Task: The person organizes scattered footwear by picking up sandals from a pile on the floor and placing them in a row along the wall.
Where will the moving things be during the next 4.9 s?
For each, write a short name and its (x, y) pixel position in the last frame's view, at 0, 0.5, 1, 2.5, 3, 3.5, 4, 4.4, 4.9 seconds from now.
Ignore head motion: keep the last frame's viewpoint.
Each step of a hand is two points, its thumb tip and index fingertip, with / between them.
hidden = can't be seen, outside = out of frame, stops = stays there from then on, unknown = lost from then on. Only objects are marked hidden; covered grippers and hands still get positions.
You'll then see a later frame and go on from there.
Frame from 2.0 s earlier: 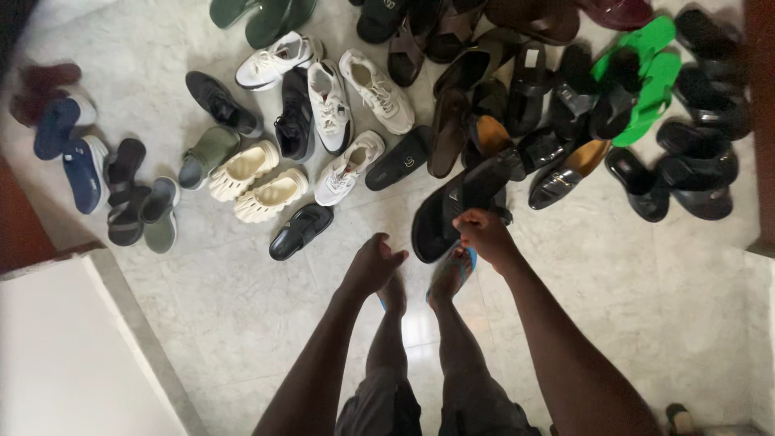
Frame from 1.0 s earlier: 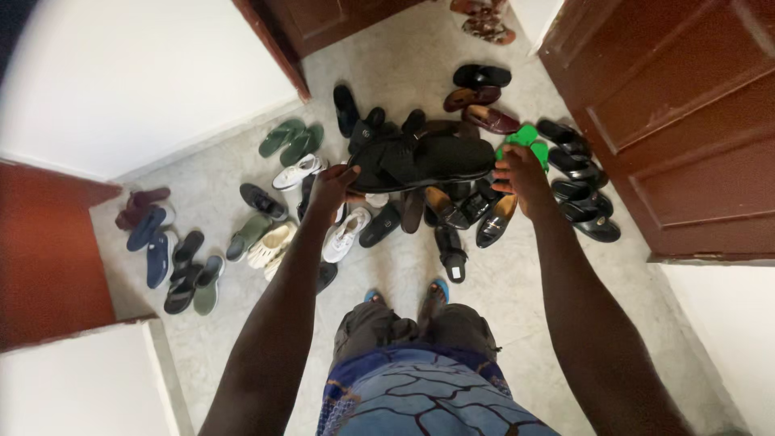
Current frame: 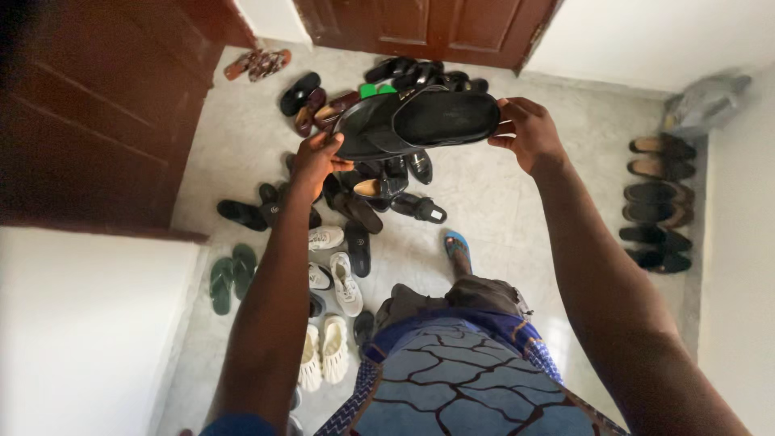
black leather thong sandal: (415, 124) (539, 171) (659, 284) (755, 302) (728, 304) (657, 316) (640, 317) (641, 318) (633, 319)
left hand: (339, 137)/(344, 137) (466, 165)/(462, 167) (625, 276)/(617, 265) (762, 307)/(768, 281) (731, 294)/(727, 284) (626, 275)/(623, 268) (623, 276)/(622, 271) (606, 274)/(603, 269) (597, 276)/(592, 270)
right hand: (504, 103)/(492, 111) (658, 198)/(638, 193) (757, 339)/(749, 345) outside (761, 322)/outside (666, 323)/(681, 327) (645, 327)/(659, 332) (632, 326)/(641, 336) (606, 315)/(593, 319)

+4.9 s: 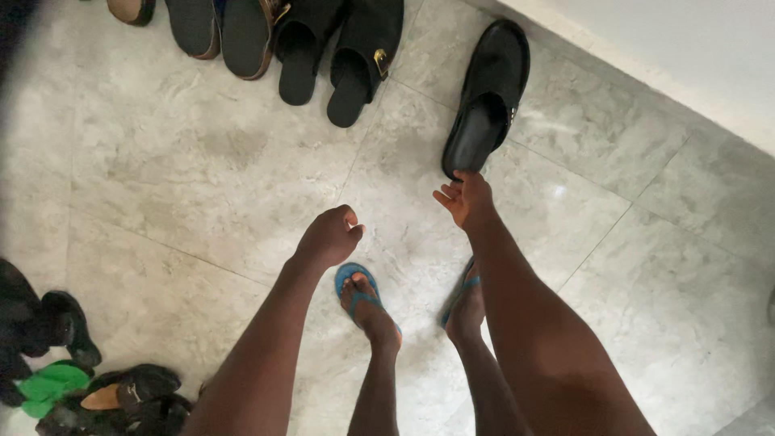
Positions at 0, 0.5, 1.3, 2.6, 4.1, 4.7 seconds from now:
left hand: (362, 229)/(351, 225) (304, 248)/(301, 242) unknown
right hand: (458, 172)/(462, 177) (490, 194)/(515, 152) unknown

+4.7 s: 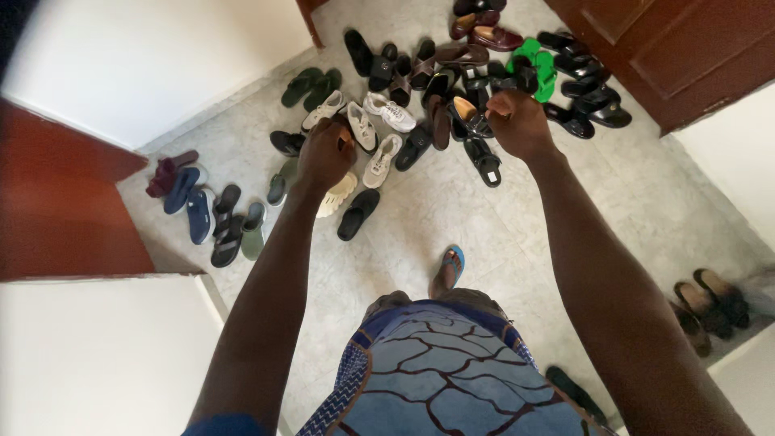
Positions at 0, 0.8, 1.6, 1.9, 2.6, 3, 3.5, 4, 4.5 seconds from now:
black leather thong sandal: (358, 214) (358, 214) (358, 214) (358, 214) (358, 214) (358, 214) (363, 214) (374, 192) (350, 121)
left hand: (347, 140)/(345, 134) (349, 131)/(346, 128) (307, 161)/(304, 159) (286, 177)/(281, 175) (297, 219)/(293, 218) (325, 241)/(321, 241) (337, 253)/(334, 254) (338, 222)/(340, 223) (329, 111)/(314, 107)
right hand: (493, 110)/(492, 103) (434, 104)/(434, 98) (394, 127)/(393, 121) (362, 129)/(363, 120) (359, 158)/(359, 156) (374, 201)/(377, 200) (370, 208)/(377, 208) (375, 182)/(380, 189) (350, 119)/(366, 114)

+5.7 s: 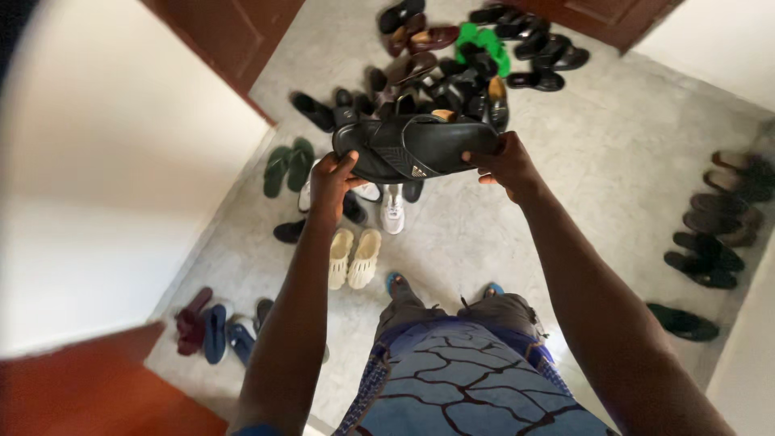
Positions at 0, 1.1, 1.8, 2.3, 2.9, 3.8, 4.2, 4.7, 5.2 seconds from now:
black leather thong sandal: (415, 149) (746, 272) outside outside outside outside (761, 274) (691, 290) (681, 293)
left hand: (354, 153)/(354, 159) (691, 233)/(670, 234) outside outside outside outside (745, 266)/(740, 250) (666, 247)/(662, 241) (650, 248)/(647, 242)
right hand: (468, 151)/(487, 144) outside outside outside outside outside outside (699, 301)/(696, 304) (684, 297)/(681, 302)

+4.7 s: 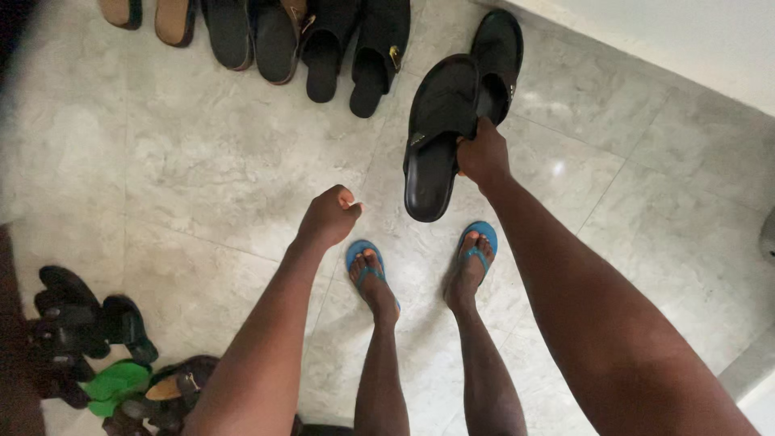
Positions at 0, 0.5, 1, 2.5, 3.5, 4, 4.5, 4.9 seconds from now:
black leather thong sandal: (498, 63) (498, 63) (498, 63) (489, 82) (479, 77) (463, 91) stops
black leather thong sandal: (440, 136) (440, 105) (439, 99) (429, 69) stops
left hand: (361, 207)/(349, 204) (364, 194)/(354, 191) (365, 196)/(355, 195) (376, 193)/(365, 194) (361, 206)/(351, 207) (329, 217)/(334, 215) (274, 250)/(252, 290) outside
right hand: (462, 137)/(468, 130) (450, 112)/(459, 106) (448, 105)/(461, 98) (468, 145)/(486, 143) (440, 135)/(481, 128) (482, 133)/(482, 139) (521, 170)/(539, 177) unknown

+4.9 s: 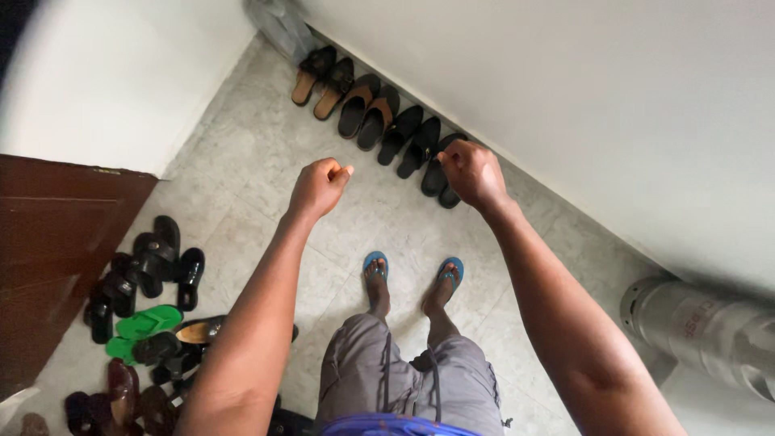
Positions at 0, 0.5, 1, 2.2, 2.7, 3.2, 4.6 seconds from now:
left hand: (352, 169)/(335, 182) (278, 156)/(262, 161) (286, 225)/(277, 234) outside outside outside outside
right hand: (442, 156)/(451, 158) (403, 120)/(409, 103) (368, 123)/(367, 110) outside outside outside outside

